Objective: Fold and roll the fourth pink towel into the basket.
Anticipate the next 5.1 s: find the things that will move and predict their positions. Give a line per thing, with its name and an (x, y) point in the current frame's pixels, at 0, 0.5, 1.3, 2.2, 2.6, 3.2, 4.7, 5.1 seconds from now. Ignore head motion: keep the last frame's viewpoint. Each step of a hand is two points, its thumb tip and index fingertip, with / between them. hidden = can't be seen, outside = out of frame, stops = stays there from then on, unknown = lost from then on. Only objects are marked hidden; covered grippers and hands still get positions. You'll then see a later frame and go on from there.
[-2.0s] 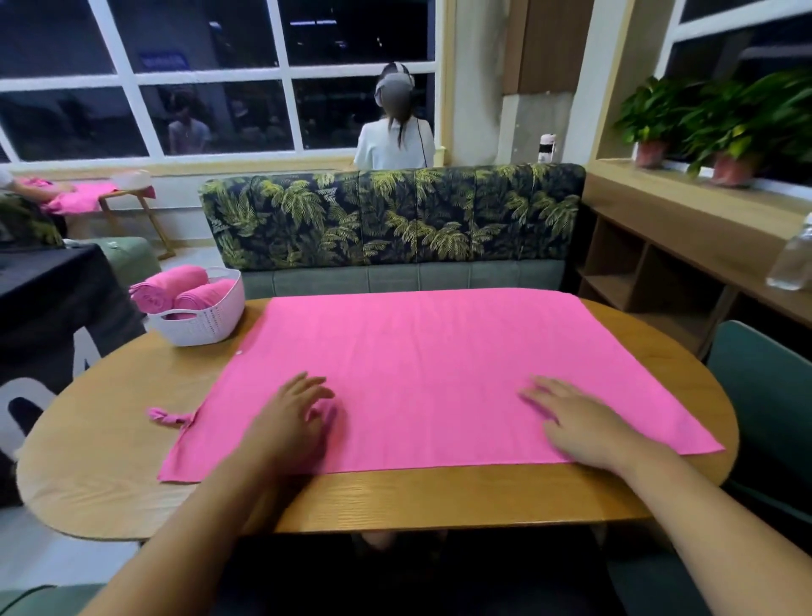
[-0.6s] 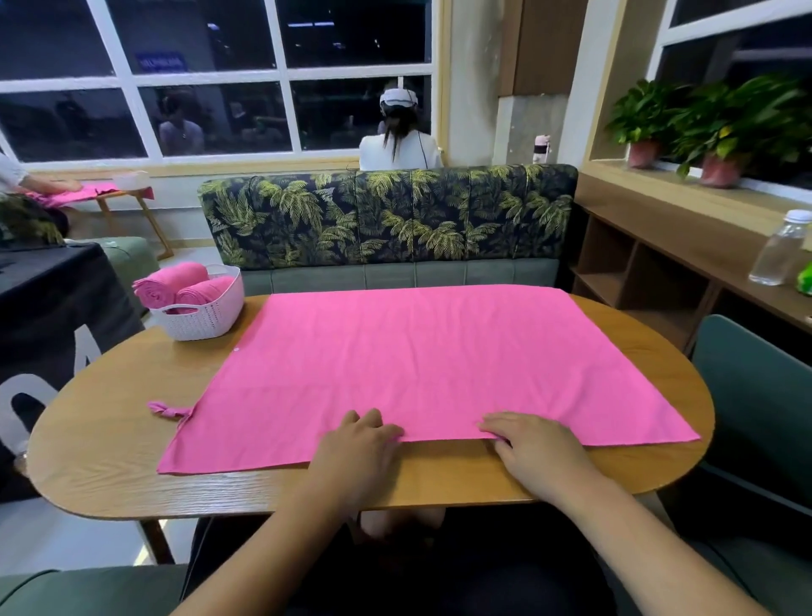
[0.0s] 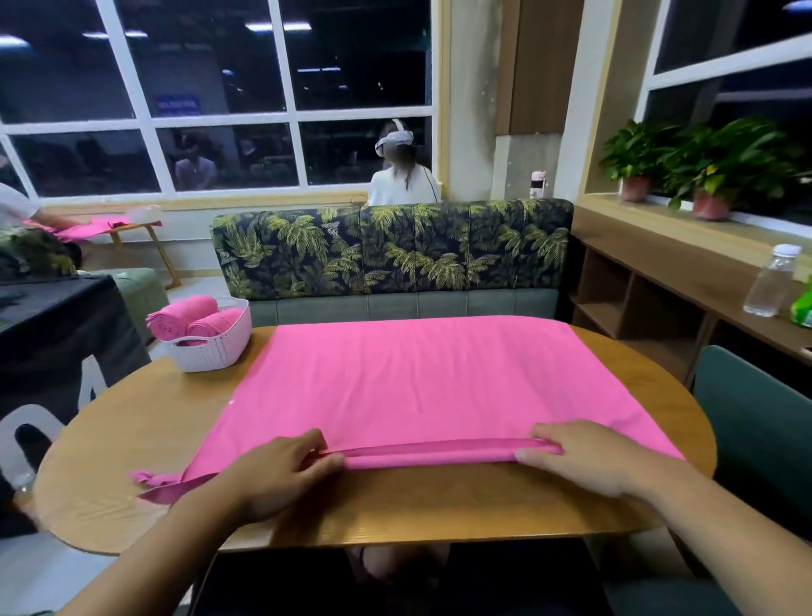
large pink towel: (425, 394) (429, 425) (418, 465) (418, 459) (420, 466) (423, 468) (407, 391) (408, 403)
left hand: (336, 459)/(316, 464) (326, 444)/(309, 448) (315, 518)/(303, 475) (275, 412)/(230, 411) (263, 415)/(258, 431) (295, 386)/(254, 394) (328, 332)/(321, 335) (319, 354)/(312, 355)
right hand: (517, 452)/(534, 455) (529, 432)/(549, 444) (512, 499)/(514, 450) (526, 377)/(569, 376) (546, 406)/(568, 399) (529, 349)/(541, 359) (481, 321)/(486, 324) (488, 339)/(492, 342)

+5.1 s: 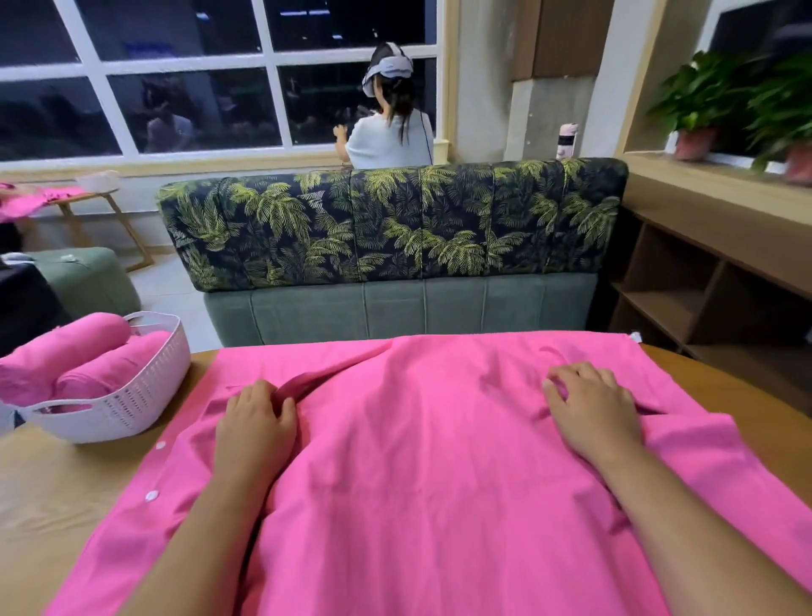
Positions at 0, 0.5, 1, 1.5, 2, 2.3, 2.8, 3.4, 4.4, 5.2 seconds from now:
large pink towel: (425, 483) (432, 507) (437, 565) (423, 558) (419, 529) (419, 524) (418, 519) (414, 521) (416, 506) (419, 504)
left hand: (285, 407)/(275, 411) (262, 472)/(250, 474) (233, 556)/(217, 563) (207, 543)/(203, 513) (159, 550)/(188, 521) (164, 450)/(156, 471) (175, 433)/(163, 447) (161, 428)/(159, 434) (153, 422)/(149, 432) (164, 409)/(168, 400)
right hand: (551, 383)/(554, 384) (581, 442)/(582, 431) (626, 517)/(622, 497) (531, 460)/(519, 450) (426, 425)/(419, 413) (422, 429)/(413, 412) (448, 412)/(455, 429) (462, 397)/(478, 429) (470, 403)/(468, 406) (470, 383)/(468, 388)

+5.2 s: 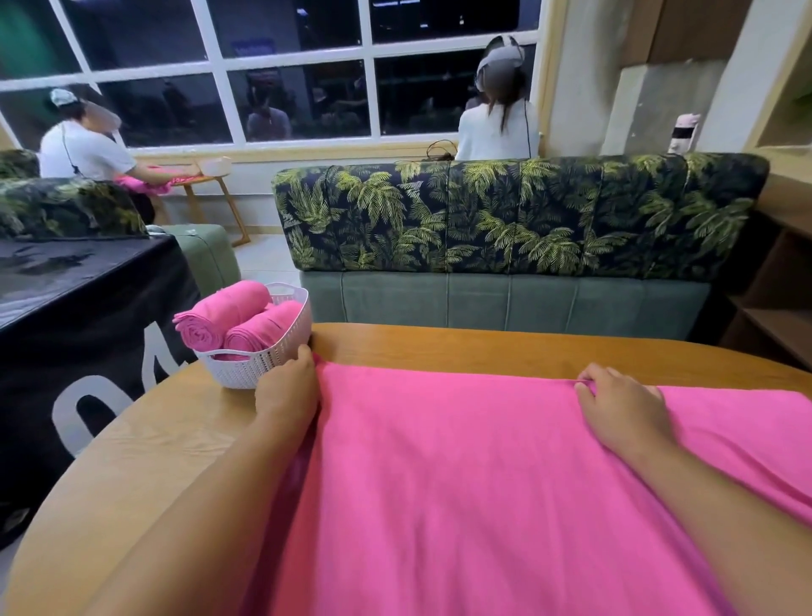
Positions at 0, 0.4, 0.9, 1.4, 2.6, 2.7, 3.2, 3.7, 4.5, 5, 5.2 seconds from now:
large pink towel: (501, 495) (502, 496) (505, 501) (505, 502) (506, 502) (506, 502) (506, 502) (506, 502) (528, 488) (537, 487) (540, 482)
left hand: (299, 369)/(300, 362) (316, 371)/(301, 382) (311, 377)/(297, 376) (278, 408)/(275, 395) (368, 388)/(360, 361) (367, 388)/(359, 360) (400, 394)/(391, 373) (571, 464)/(560, 447) (600, 397)/(588, 400) stops
right hand: (585, 383)/(580, 387) (590, 368)/(588, 379) (575, 388)/(567, 377) (524, 434)/(520, 396) (525, 434)/(521, 394) (525, 434)/(521, 394) (528, 433)/(524, 397) (775, 463)/(741, 435) (797, 446)/(778, 416) outside/(795, 404) outside

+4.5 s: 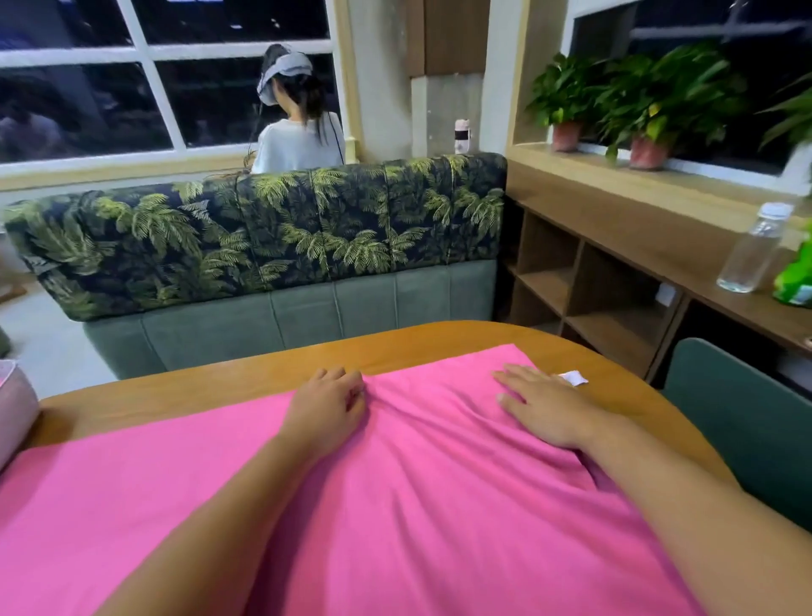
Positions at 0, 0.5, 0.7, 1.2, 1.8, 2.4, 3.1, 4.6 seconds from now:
large pink towel: (343, 495) (344, 494) (340, 490) (342, 478) (333, 480) (321, 475) (335, 488) (342, 531)
left hand: (358, 397)/(351, 402) (356, 396)/(353, 399) (355, 396)/(352, 400) (349, 391)/(356, 385) (351, 390)/(362, 385) (389, 408)/(401, 392) (408, 434)/(431, 421) (448, 440)/(446, 412)
right hand: (499, 394)/(494, 372) (514, 373)/(507, 357) (534, 404)/(524, 402) (534, 343)/(525, 338) (511, 335)/(503, 330) (399, 481)/(386, 439) (533, 434)/(523, 403) (546, 459)/(550, 412)

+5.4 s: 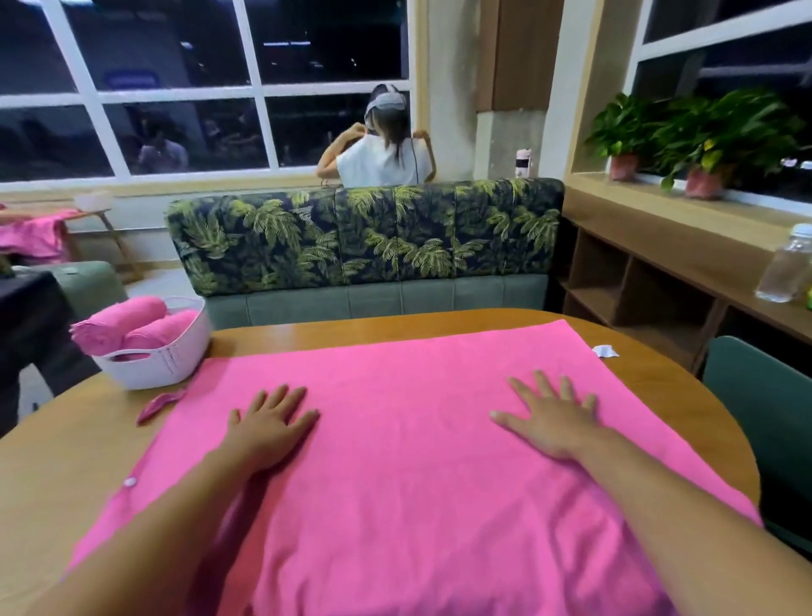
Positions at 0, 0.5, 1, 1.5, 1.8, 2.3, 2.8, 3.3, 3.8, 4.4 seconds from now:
large pink towel: (406, 464) (404, 402) (417, 402) (442, 406) (445, 400) (468, 402) (493, 391) (467, 400) (458, 408) (427, 419)
left hand: (314, 410)/(303, 385) (331, 359)/(321, 341) (380, 361)/(373, 350) (565, 410)/(568, 401) (577, 410)/(601, 404) (602, 404)/(643, 404) (607, 397)/(642, 401) (671, 466)/(649, 406) (650, 467)/(626, 415) (335, 445)/(328, 433)
right hand: (493, 411)/(511, 376) (479, 362)/(497, 339) (514, 373)/(518, 354) (711, 479)/(711, 446) (733, 490)/(736, 467) (763, 530)/(713, 494) (779, 456)/(763, 457) (747, 469)/(752, 438) (701, 459)/(701, 420) (390, 411)/(377, 395)

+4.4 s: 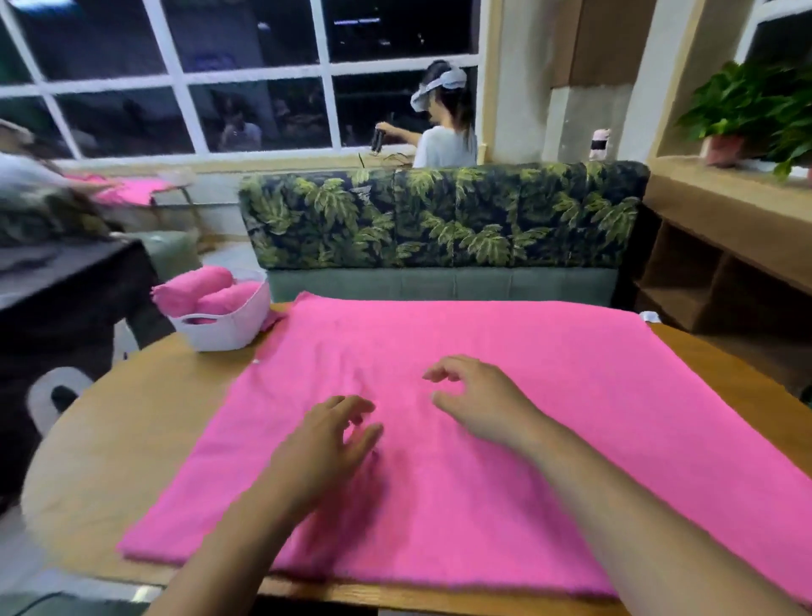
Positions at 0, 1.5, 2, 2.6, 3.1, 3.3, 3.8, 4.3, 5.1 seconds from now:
large pink towel: (476, 413) (386, 403) (380, 395) (408, 399) (429, 403) (429, 403) (449, 418) (467, 410) (466, 403)
left hand: (380, 427)/(374, 414) (117, 572)/(130, 545) (86, 457)/(103, 490) (140, 487)/(139, 483) (172, 460)/(171, 447) (252, 435)/(261, 415) (311, 404)/(306, 391) (366, 364)/(356, 342) (430, 498)/(425, 493)
right hand: (437, 400)/(425, 382) (329, 391)/(318, 386) (329, 390)/(319, 386) (321, 389)/(330, 363) (328, 416)/(344, 385) (327, 433)/(334, 401) (508, 397)/(524, 375) (534, 367)/(552, 346) (506, 479)/(494, 454)

